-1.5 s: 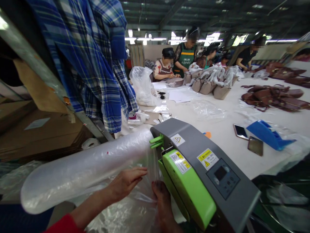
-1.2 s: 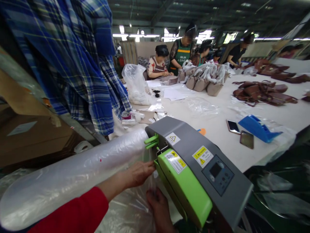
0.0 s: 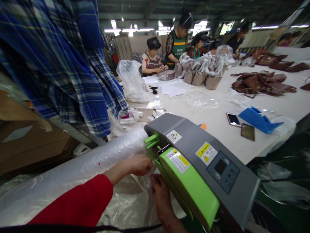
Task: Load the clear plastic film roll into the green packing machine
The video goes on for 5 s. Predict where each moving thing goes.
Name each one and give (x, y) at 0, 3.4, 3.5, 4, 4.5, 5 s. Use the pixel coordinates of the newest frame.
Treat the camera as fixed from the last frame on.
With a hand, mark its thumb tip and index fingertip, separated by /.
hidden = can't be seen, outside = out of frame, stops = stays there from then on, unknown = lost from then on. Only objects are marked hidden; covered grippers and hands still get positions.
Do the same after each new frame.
clear plastic film roll: (80, 175) (102, 169) (98, 172) (86, 182) (82, 185) (75, 188)

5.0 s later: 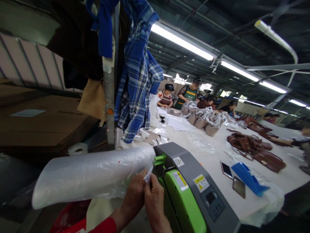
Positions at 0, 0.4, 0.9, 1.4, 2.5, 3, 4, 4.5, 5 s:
clear plastic film roll: (98, 175) (97, 176) (97, 176) (101, 173) (106, 170) (110, 169) (110, 169) (111, 169) (114, 168)
left hand: (144, 183)/(148, 174) (152, 184)/(158, 174) (153, 181)/(161, 171) (155, 192)/(160, 184) (161, 165)/(162, 169) (163, 162)/(165, 166) (165, 168)/(165, 172) (164, 170)/(165, 172) (164, 171)/(166, 170)
right hand: (146, 181)/(143, 175) (154, 185)/(152, 178) (161, 179)/(159, 184) unknown

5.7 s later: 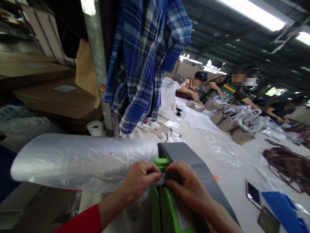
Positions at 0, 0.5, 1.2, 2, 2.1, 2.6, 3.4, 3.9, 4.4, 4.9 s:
left hand: (161, 176)/(161, 181) (163, 182)/(163, 183) (155, 180)/(158, 184) (158, 182)/(158, 182) (158, 183)/(159, 183) (156, 183)/(158, 183) (156, 180)/(158, 181) (155, 178)/(159, 178) (159, 172)/(164, 175) (160, 174)/(163, 175)
right hand: (168, 183)/(167, 175) (166, 183)/(166, 181) (164, 180)/(164, 182) (163, 181)/(161, 184) (164, 181)/(161, 184) (167, 183)/(162, 186) (164, 179)/(160, 182) (163, 176)/(159, 177) (163, 168)/(164, 175) (164, 169)/(167, 174)

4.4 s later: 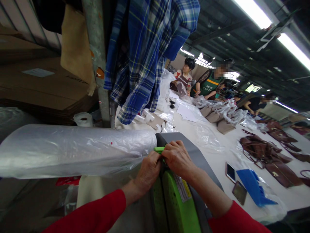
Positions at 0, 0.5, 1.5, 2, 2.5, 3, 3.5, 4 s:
clear plastic film roll: (81, 151) (82, 150) (80, 149) (83, 151) (84, 149) (86, 149) (87, 150) (89, 153)
left hand: (160, 159)/(164, 162) (161, 160)/(163, 161) (159, 162)/(161, 165) (159, 162)/(162, 166) (161, 166)/(163, 170) (159, 171)/(163, 175) (154, 180)/(154, 183) (159, 170)/(159, 172)
right hand: (163, 155)/(164, 161) (164, 156)/(167, 161) (167, 159)/(170, 163) (167, 159)/(170, 163) (167, 160)/(171, 167) (166, 159)/(163, 164) (169, 161)/(164, 170) (169, 160)/(163, 167)

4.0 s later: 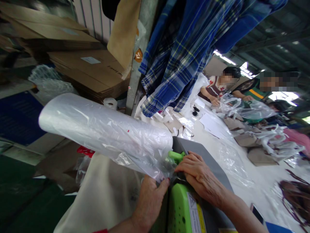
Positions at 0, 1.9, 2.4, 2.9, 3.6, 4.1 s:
clear plastic film roll: (107, 132) hidden (111, 138) (111, 138) stops
right hand: (183, 171)/(174, 176) (168, 145)/(173, 146) unknown

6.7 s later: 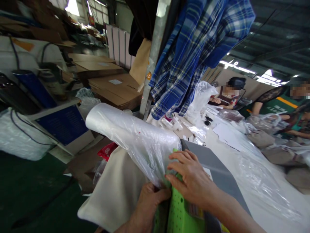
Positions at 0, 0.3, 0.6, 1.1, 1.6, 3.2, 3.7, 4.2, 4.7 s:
clear plastic film roll: (133, 135) (133, 135) (131, 135) (128, 136) (126, 132) (145, 141) (147, 142) (146, 141) (143, 142)
left hand: (173, 192)/(173, 188) (165, 204)/(167, 186) (149, 165)/(151, 160) (90, 156)/(86, 153) (167, 186)/(167, 185) (173, 185)/(168, 187) (174, 185)/(171, 189) (174, 186)/(170, 189) (174, 189)/(169, 188)
right hand: (169, 175)/(168, 175) (163, 188)/(163, 190) (166, 187)/(164, 188) (168, 182)/(167, 192) (169, 184)/(167, 188) unknown

